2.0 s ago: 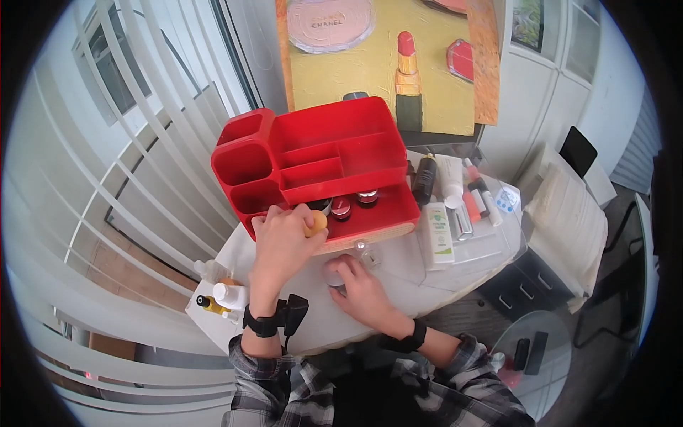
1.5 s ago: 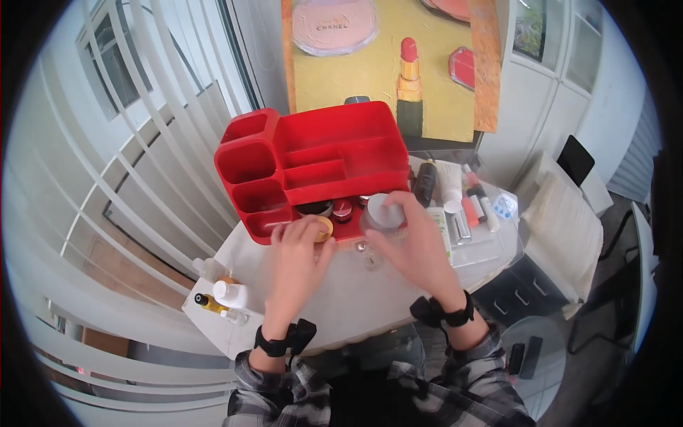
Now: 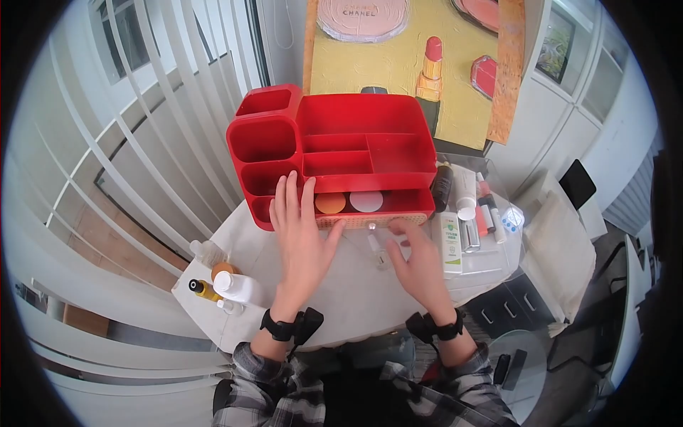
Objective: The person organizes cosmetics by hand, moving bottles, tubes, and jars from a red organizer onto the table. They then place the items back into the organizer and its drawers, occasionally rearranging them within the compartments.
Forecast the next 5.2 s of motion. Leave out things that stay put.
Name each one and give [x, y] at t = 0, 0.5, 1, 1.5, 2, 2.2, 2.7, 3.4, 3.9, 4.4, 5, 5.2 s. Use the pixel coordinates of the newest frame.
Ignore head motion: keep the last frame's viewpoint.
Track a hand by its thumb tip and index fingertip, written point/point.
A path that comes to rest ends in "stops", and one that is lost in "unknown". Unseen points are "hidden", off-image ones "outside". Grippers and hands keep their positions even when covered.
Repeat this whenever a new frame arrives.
clear nail polish bottle with white cap: [378, 254] [378, 254] [376, 245] [378, 215] [314, 133] [312, 137] [312, 138] [311, 161] stops
left hand: [335, 220]/[312, 179] [328, 225]/[322, 209] [338, 233]/[328, 203] [339, 238]/[329, 215] [347, 245]/[340, 225] [348, 247]/[341, 225] [351, 248]/[346, 227] [353, 249]/[347, 230] [357, 252]/[351, 233] [359, 254]/[355, 236] [361, 258]/[359, 241] [361, 258]/[359, 242]
right hand: [389, 245]/[392, 230] [373, 238]/[378, 220] [372, 256]/[379, 240] [372, 218]/[371, 200] [317, 125]/[320, 115] [312, 132]/[316, 125] [312, 138]/[313, 131] [312, 158]/[315, 147] [310, 157]/[314, 145] [404, 128]/[405, 122] [480, 184]/[479, 177] [479, 186]/[478, 181]

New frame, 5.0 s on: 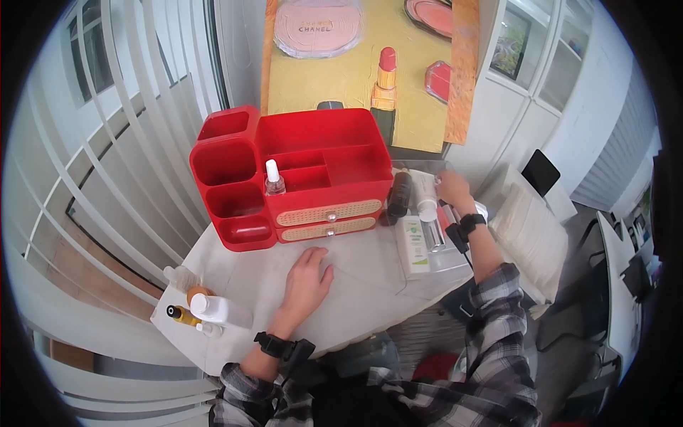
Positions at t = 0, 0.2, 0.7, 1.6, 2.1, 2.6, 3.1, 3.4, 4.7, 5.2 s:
pale amber nail polish bottle with white cap: hidden hidden [437, 170] [291, 169] [292, 175] stops
pink nail polish bottle with white cap: [442, 186] [442, 186] [442, 186] [442, 186] [442, 186] [441, 181] [440, 177] [427, 140] [307, 170] [311, 172]
left hand: [329, 269]/[325, 253] [329, 269]/[325, 254] [331, 271]/[327, 254] [332, 275]/[330, 260] [333, 274]/[332, 260] [333, 273]/[333, 260] [331, 272]/[329, 260] [332, 273]/[330, 264] [336, 280]/[335, 269] [336, 281]/[334, 269]
right hand: [439, 185]/[438, 179] [438, 188]/[438, 183] [435, 178]/[441, 175] [291, 182]/[296, 168] [294, 181]/[300, 170] [446, 160]/[446, 159] [441, 184]/[447, 183] [419, 144]/[423, 141] [307, 181]/[310, 167] [310, 182]/[310, 164]

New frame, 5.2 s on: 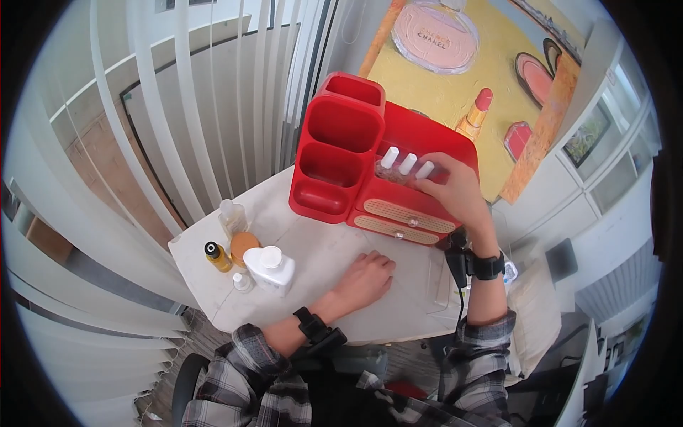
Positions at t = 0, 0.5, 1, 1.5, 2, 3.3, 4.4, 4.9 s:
small frosted dropper bottle with white top: [242, 282] [242, 282] [325, 235] [429, 172] [422, 173] [387, 143] stops
right hand: [419, 184]/[423, 167] [249, 323]/[232, 295] [250, 313]/[243, 301] [444, 172]/[445, 160] [435, 168]/[439, 153] [492, 143]/[486, 142] [481, 255]/[487, 253] [480, 250]/[487, 252]

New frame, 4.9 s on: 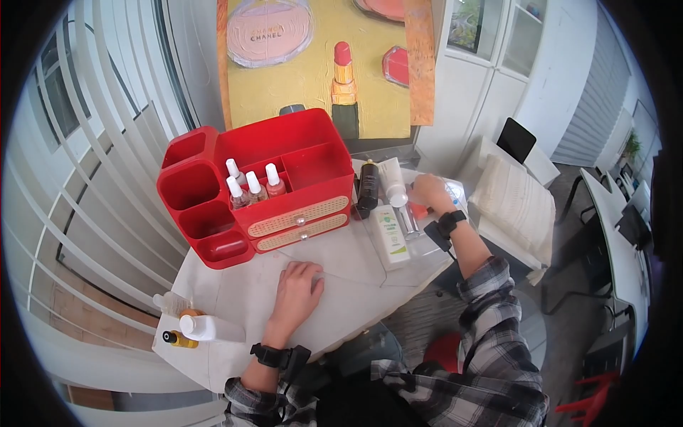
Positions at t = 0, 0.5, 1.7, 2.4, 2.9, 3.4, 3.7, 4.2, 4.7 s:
coral orange cosmetic tube: [419, 210] [419, 210] [419, 210] [419, 210] [414, 212] [420, 201] [424, 175] [274, 126] [242, 150]
pale bottle with black cap: hidden hidden [425, 200] [424, 206] [424, 210] [427, 190] [437, 168] [306, 120] [265, 136]
right hand: [406, 193]/[417, 189] [384, 187]/[402, 183] [412, 184]/[419, 177] [407, 192]/[417, 190] [405, 201]/[417, 199] [412, 194]/[425, 193] [420, 164]/[430, 162] [273, 120]/[285, 105] [238, 147]/[244, 128]

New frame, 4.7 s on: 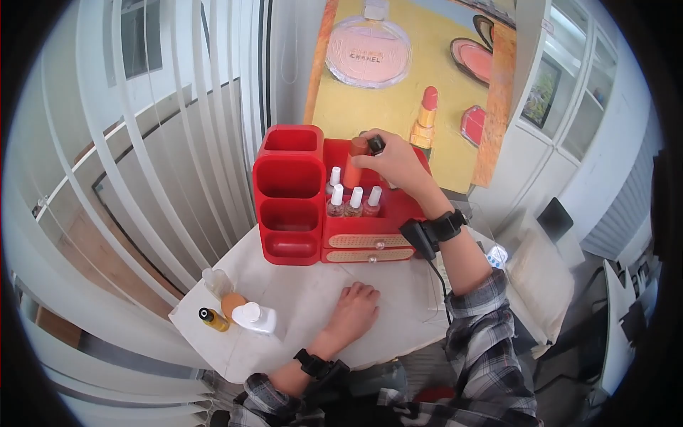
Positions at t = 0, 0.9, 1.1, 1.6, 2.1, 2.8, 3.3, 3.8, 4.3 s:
pale bottle with black cap: [382, 158] [395, 176] [391, 165] [378, 172] [374, 176] stops
right hand: [355, 158]/[361, 143] [371, 158]/[369, 169] [381, 141]/[376, 155] [373, 150]/[378, 157] [367, 173]/[373, 170] [422, 159]/[418, 160] [456, 225]/[466, 233] [462, 219]/[466, 235] [458, 216]/[466, 225]

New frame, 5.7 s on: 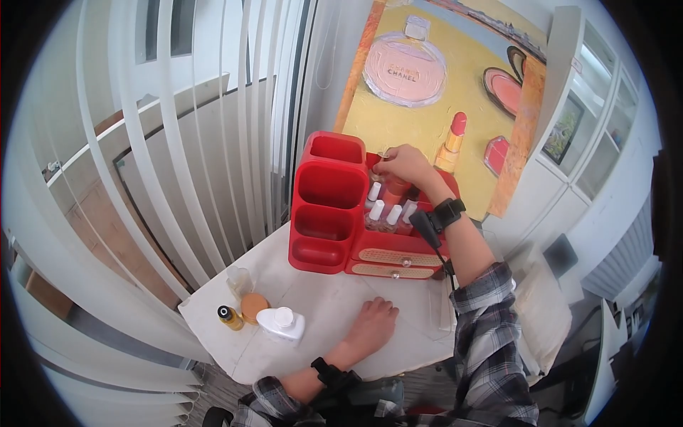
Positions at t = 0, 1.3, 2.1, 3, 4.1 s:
left hand: [390, 327]/[391, 314] [390, 327]/[391, 314] [390, 327]/[392, 314] [393, 325]/[398, 311] [459, 315]/[453, 297]
right hand: [376, 168]/[386, 169] [374, 168]/[374, 160] [375, 164]/[376, 156] [483, 289]/[487, 284] [467, 327]/[475, 310]

